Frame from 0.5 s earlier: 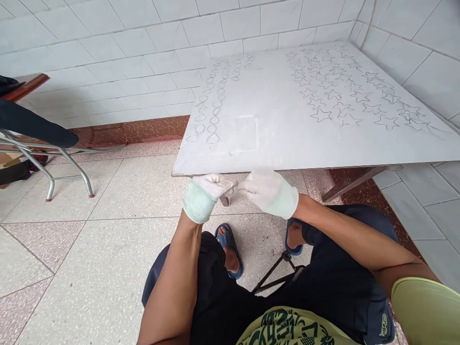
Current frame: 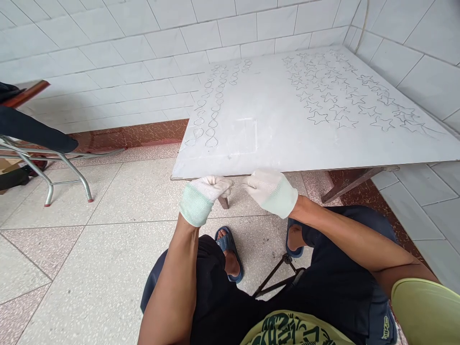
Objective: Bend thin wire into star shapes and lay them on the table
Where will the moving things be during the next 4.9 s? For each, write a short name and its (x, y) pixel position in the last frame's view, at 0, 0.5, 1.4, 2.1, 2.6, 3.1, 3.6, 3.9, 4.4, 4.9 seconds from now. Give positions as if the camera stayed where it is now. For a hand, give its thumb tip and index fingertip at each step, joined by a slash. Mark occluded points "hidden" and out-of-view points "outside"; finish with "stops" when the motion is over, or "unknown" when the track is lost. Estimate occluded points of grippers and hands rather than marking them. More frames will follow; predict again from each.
left hand: (231, 181)/(226, 191) (240, 186)/(237, 194) (238, 182)/(237, 188) (241, 187)/(237, 192) (238, 188)/(235, 194) (235, 177)/(236, 184) (235, 183)/(234, 188) (238, 187)/(234, 192) (238, 186)/(233, 195) (236, 186)/(233, 195)
right hand: (243, 183)/(247, 191) (240, 178)/(240, 184) (247, 182)/(249, 194) (244, 185)/(246, 192) (248, 179)/(251, 189) stops

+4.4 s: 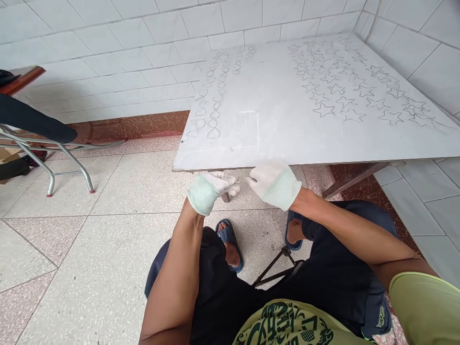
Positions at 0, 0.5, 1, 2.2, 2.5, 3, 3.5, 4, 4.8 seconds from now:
thin metal wire piece: (242, 179) (243, 179) (242, 176) (241, 171) stops
left hand: (240, 179)/(235, 187) (238, 179)/(234, 188) (240, 176)/(236, 185) (237, 169)/(235, 177) (239, 173)/(237, 182) (233, 169)/(234, 177) (233, 166)/(235, 173) (236, 166)/(238, 174) (238, 169)/(237, 176)
right hand: (247, 178)/(253, 184) (245, 174)/(252, 182) (245, 171)/(252, 181) (247, 167)/(246, 178) (246, 167)/(244, 179) (245, 166)/(241, 174) (244, 169)/(236, 171) (242, 170)/(237, 176) (241, 165)/(249, 183)

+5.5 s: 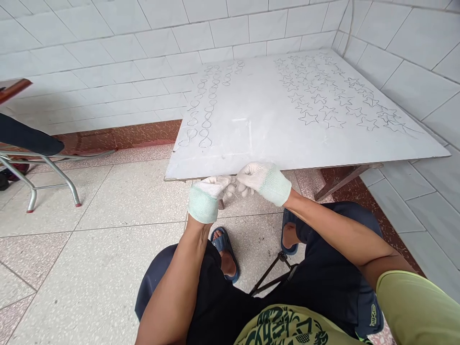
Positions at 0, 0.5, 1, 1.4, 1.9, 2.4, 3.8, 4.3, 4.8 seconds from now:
thin metal wire piece: (234, 178) (232, 176) (233, 181) (231, 175) (234, 173) (234, 179) (232, 185) (233, 195) (233, 186)
left hand: (233, 175)/(234, 183) (220, 171)/(230, 178) (229, 182)/(230, 183) (227, 175)/(227, 175) (232, 176)/(230, 177) (230, 175)/(228, 180) (229, 183)/(229, 186) (230, 194)/(229, 201) (231, 188)/(225, 198)
right hand: (238, 178)/(238, 184) (239, 172)/(241, 177) (236, 180)/(238, 186) (228, 181)/(233, 186) (239, 177)/(238, 184) (235, 180)/(234, 185) (239, 184)/(241, 196) (237, 197)/(244, 202) (236, 185)/(236, 192)

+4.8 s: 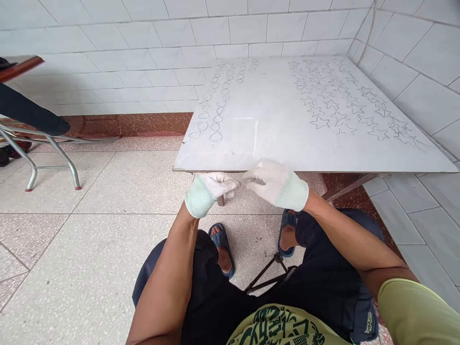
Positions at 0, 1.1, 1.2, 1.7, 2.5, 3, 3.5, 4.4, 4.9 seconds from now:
thin metal wire piece: (241, 182) (245, 181) (246, 181) (247, 176) (242, 168) (246, 169) stops
right hand: (246, 181)/(244, 188) (249, 177)/(254, 183) (249, 176)/(254, 183) (251, 171)/(256, 181) (249, 165)/(251, 173) (251, 169)/(246, 174) (246, 172)/(241, 175) (243, 173)/(242, 178) (243, 174)/(242, 178)

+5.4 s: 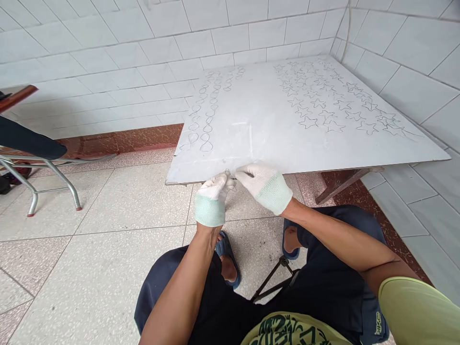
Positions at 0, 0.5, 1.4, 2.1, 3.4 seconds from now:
thin metal wire piece: (230, 175) (233, 178) (232, 184) (240, 186) (232, 185)
left hand: (228, 174)/(228, 180) (231, 178)/(231, 181) (231, 185)/(231, 194) (241, 187)/(236, 200) (226, 178)/(234, 194)
right hand: (236, 173)/(235, 184) (238, 182)/(243, 191) (232, 188)/(236, 195) (237, 181)/(240, 188) (237, 184)/(238, 192)

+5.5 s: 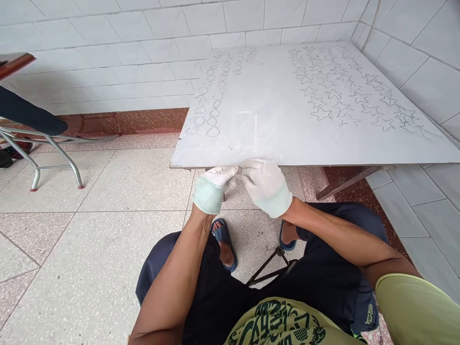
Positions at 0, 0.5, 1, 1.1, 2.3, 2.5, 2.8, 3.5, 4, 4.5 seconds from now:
thin metal wire piece: (239, 171) (237, 171) (233, 187) (233, 190) (234, 173) (236, 171) (238, 170) (242, 168) (240, 165) (236, 162)
right hand: (239, 174)/(232, 176) (239, 174)/(230, 176) (232, 192)/(229, 199) (231, 195)/(226, 201) (238, 175)/(241, 186) (247, 166)/(244, 169) (245, 172)/(247, 175) (246, 168)/(250, 174) (236, 167)/(240, 180) (240, 159)/(247, 176)

